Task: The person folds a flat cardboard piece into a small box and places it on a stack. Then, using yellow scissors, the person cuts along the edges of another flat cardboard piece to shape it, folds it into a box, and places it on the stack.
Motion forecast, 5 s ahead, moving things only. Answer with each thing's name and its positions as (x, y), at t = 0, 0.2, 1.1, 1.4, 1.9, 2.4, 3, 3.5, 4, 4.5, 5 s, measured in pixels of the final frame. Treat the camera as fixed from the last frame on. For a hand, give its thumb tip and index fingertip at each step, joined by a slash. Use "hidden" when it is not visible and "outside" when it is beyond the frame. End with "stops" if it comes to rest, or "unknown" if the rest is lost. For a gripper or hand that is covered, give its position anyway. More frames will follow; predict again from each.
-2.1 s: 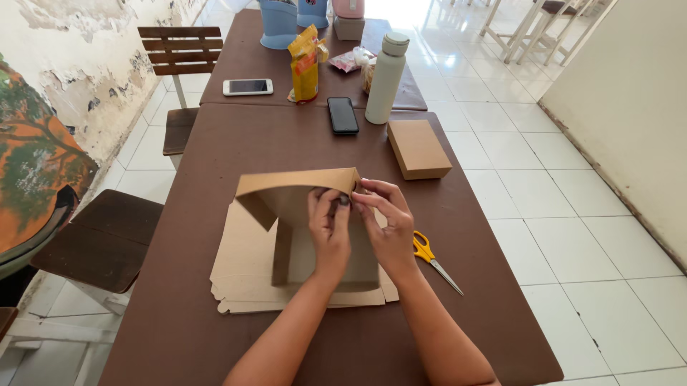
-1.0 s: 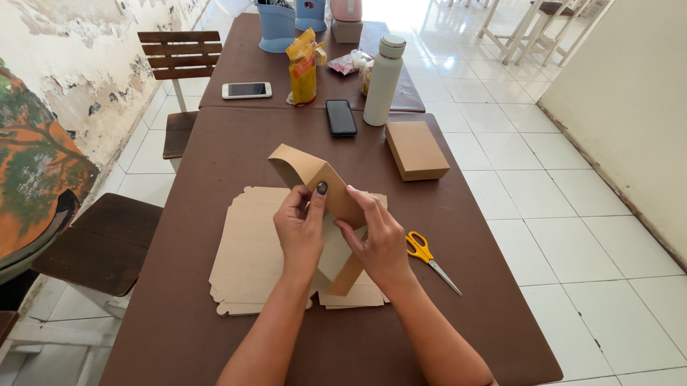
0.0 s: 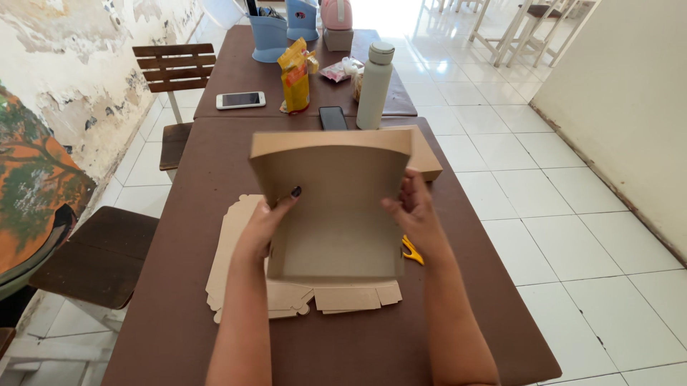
brown cardboard box: (334, 206) (334, 207) (357, 227) (349, 235) (349, 240) (347, 240) (343, 242) (339, 244) (336, 237) (334, 240) (334, 234)
left hand: (297, 192)/(294, 185) (296, 184)/(296, 200) (337, 215)/(329, 174) (323, 206)/(336, 204) (324, 205)/(331, 208) (320, 207)/(333, 209) (316, 204)/(328, 207) (306, 201)/(319, 204) (299, 196)/(305, 199) (297, 197)/(303, 201) (294, 196)/(299, 200)
right hand: (380, 197)/(390, 168) (388, 188)/(396, 166) (368, 202)/(357, 196) (353, 213)/(350, 200) (353, 212)/(349, 208) (352, 214)/(350, 205) (362, 201)/(357, 203) (363, 201)/(360, 204) (362, 206)/(359, 198) (379, 195)/(370, 195) (380, 195)/(374, 191)

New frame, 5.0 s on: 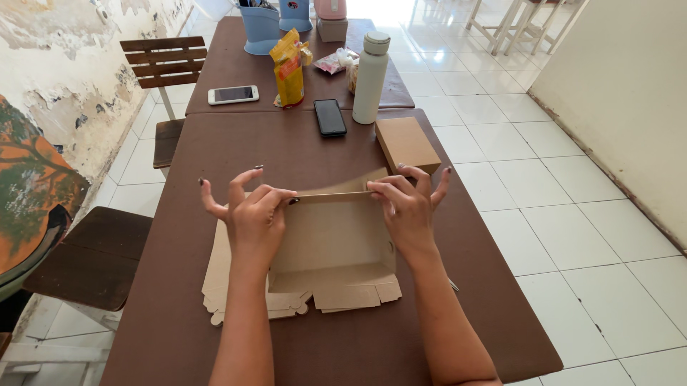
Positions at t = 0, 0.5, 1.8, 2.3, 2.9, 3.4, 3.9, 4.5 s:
brown cardboard box: (330, 234) (323, 219) (364, 152) (340, 168) (336, 187) (342, 183) (331, 187) (331, 213)
left hand: (287, 195)/(293, 199) (267, 188)/(274, 192) (332, 209)/(312, 164) (331, 216)/(319, 173) (336, 220)/(328, 182) (341, 220)/(346, 184) (335, 228)/(330, 187) (285, 203)/(234, 164)
right hand: (375, 193)/(370, 189) (388, 180)/(419, 143) (394, 188)/(438, 146) (366, 208)/(379, 162) (359, 219)/(352, 175) (366, 218)/(362, 180) (354, 233)/(345, 192) (388, 218)/(397, 176)

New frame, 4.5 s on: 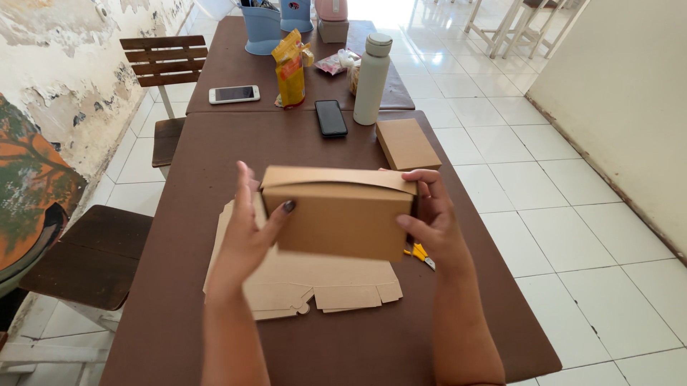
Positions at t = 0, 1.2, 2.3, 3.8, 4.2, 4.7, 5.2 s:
brown cardboard box: (339, 212) (405, 132) stops
yellow-handled scissors: (423, 255) (423, 255) (410, 229) (389, 234) (384, 230) (372, 248) (385, 234)
flat die-cut cardboard sheet: (301, 268) (301, 268) (301, 268) (296, 239) (295, 238) (294, 239) (286, 232)
left hand: (290, 202)/(240, 162) (288, 235)/(272, 202) (361, 269)/(345, 223) (358, 246)/(352, 221) (348, 245)/(350, 221) (351, 246)/(357, 219) (361, 262)/(353, 220)
right hand: (394, 219)/(403, 177) (403, 161)/(393, 139) (403, 231)/(400, 211) (379, 233)/(388, 216) (384, 232)/(383, 210) (370, 253)/(373, 224) (381, 240)/(376, 220)

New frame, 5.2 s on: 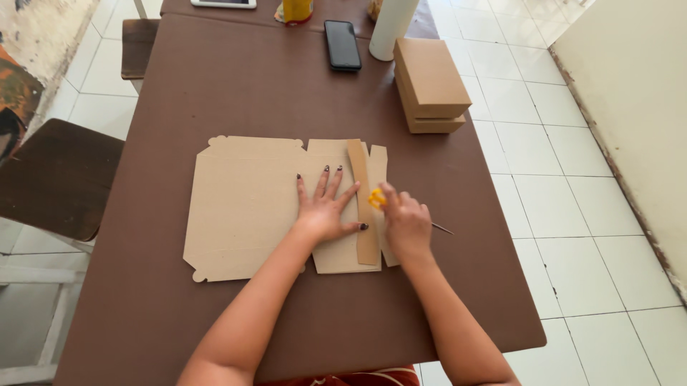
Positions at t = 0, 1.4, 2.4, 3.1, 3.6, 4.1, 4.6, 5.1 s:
yellow-handled scissors: (399, 208) (383, 203) (387, 223) (387, 215) (380, 182) (381, 186) (379, 197) (374, 168)
left hand: (363, 230)/(357, 182) (348, 210)/(355, 179) (347, 207)/(352, 175) (345, 208)/(349, 177) (347, 208)/(351, 176) stops
right hand: (388, 209)/(386, 186) (384, 207)/(374, 191) (386, 224)/(376, 208) (382, 211)/(372, 194) (373, 184)/(370, 168) (376, 188)/(370, 171) (385, 202)/(376, 187) (376, 173)/(369, 151)

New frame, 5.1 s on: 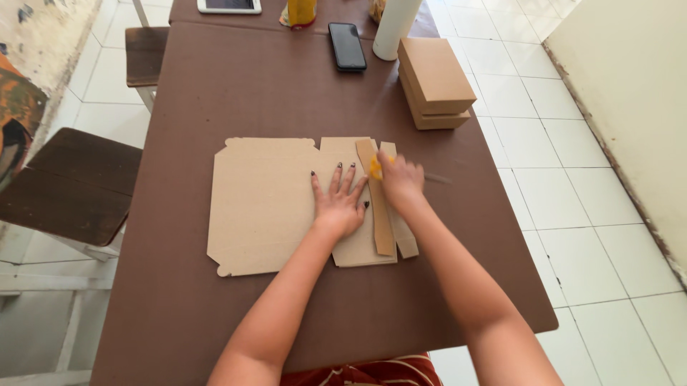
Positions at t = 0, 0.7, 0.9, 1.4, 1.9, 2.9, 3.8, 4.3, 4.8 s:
yellow-handled scissors: (395, 170) (392, 155) (390, 154) (412, 254) (417, 199) (375, 212) (378, 162) (383, 218) (369, 159)
left hand: (361, 205)/(364, 175) (361, 209)/(364, 178) (360, 210)/(363, 178) (363, 210)/(361, 180) (399, 231)/(385, 177) (329, 184)/(303, 158) (334, 185)/(326, 158) stops
right hand: (388, 176)/(381, 155) (382, 155)/(377, 140) (379, 155)/(374, 139) (397, 266)/(409, 233) (393, 200)/(403, 211) (369, 218)/(353, 190) (369, 165)/(359, 149) (373, 222)/(363, 206) (361, 159)/(353, 143)

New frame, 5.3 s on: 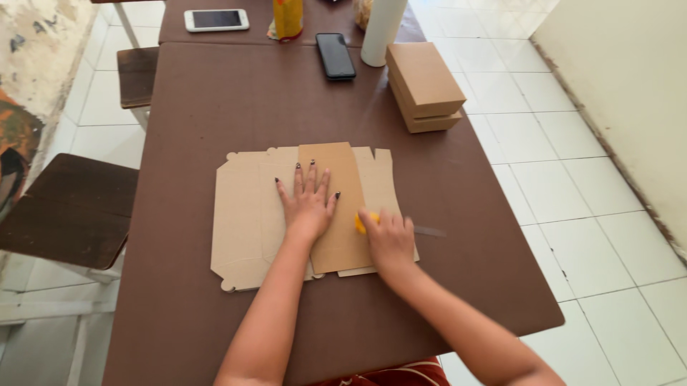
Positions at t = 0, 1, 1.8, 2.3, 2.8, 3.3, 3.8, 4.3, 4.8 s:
yellow-handled scissors: (386, 225) (391, 227) (393, 237) (440, 173) (459, 174) (456, 189) (416, 204) (414, 207) (404, 197)
flat die-cut cardboard sheet: (307, 210) (307, 206) (307, 208) (315, 209) (332, 229) (308, 191) (320, 208) (326, 211) (317, 202)
left hand: (333, 196)/(325, 169) (336, 193)/(327, 166) (335, 194)/(326, 167) (288, 197)/(292, 168) (318, 179)/(326, 177) (228, 172)/(225, 161) (242, 207)/(220, 190) (376, 219)/(368, 182) (375, 213)/(367, 181)
right hand: (376, 228)/(364, 213) (384, 228)/(369, 214) (385, 241)/(371, 225) (431, 174)/(443, 155) (457, 179)/(464, 154) (447, 180)/(448, 174) (399, 215)/(411, 209) (400, 210)/(410, 205) (398, 197)/(404, 201)

